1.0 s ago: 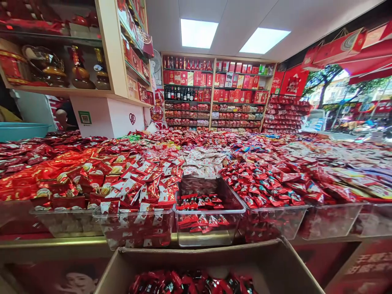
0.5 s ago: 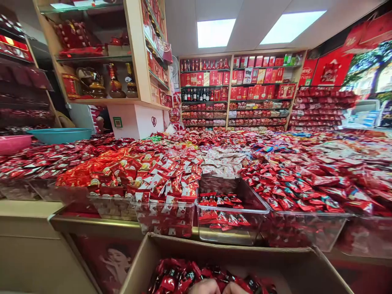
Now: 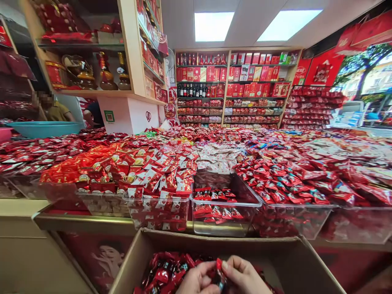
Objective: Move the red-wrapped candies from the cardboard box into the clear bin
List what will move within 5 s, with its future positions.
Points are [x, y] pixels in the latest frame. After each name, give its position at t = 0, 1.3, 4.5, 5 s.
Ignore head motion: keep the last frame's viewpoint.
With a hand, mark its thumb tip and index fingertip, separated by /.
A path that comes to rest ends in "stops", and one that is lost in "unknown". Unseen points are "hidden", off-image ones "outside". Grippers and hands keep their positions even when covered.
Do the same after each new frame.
red-wrapped candy: [219, 275] [214, 266] hidden [217, 266]
left hand: [223, 287]/[222, 264] [213, 256]/[210, 245] unknown
right hand: [223, 263]/[229, 275] [222, 280]/[224, 270] unknown

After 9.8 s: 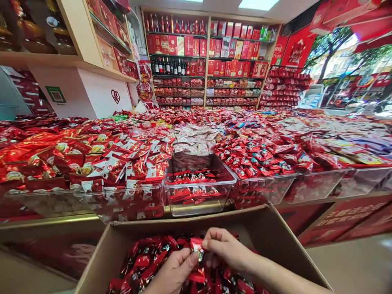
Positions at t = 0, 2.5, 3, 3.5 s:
right hand: [204, 246]/[206, 249] [215, 198]/[216, 196] [186, 200]/[192, 202] [191, 265]/[190, 265]

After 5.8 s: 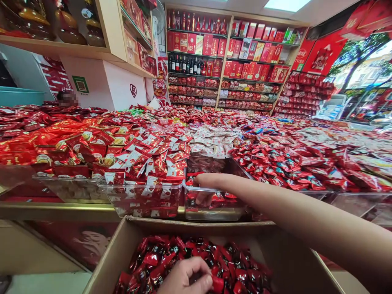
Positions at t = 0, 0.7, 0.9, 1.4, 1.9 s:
red-wrapped candy: hidden [201, 255] [205, 267] [201, 177] hidden
right hand: [192, 206]/[197, 196] [202, 249]/[209, 239] [207, 261]/[211, 259] [209, 181]/[212, 177] [192, 207]/[196, 205]

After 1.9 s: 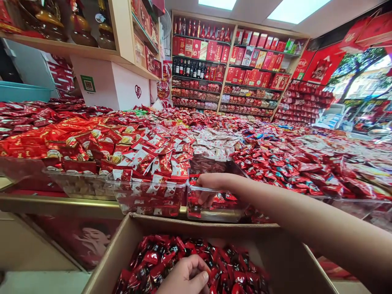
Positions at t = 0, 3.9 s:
left hand: [211, 273]/[208, 276] [205, 245]/[203, 260]
right hand: [195, 206]/[199, 204] [206, 280]/[209, 260]

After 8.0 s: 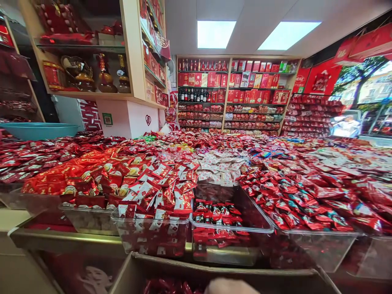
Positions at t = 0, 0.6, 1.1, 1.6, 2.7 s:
red-wrapped candy: hidden outside outside outside [237, 200]
right hand: outside/[205, 288] outside outside outside [241, 206]/[241, 200]

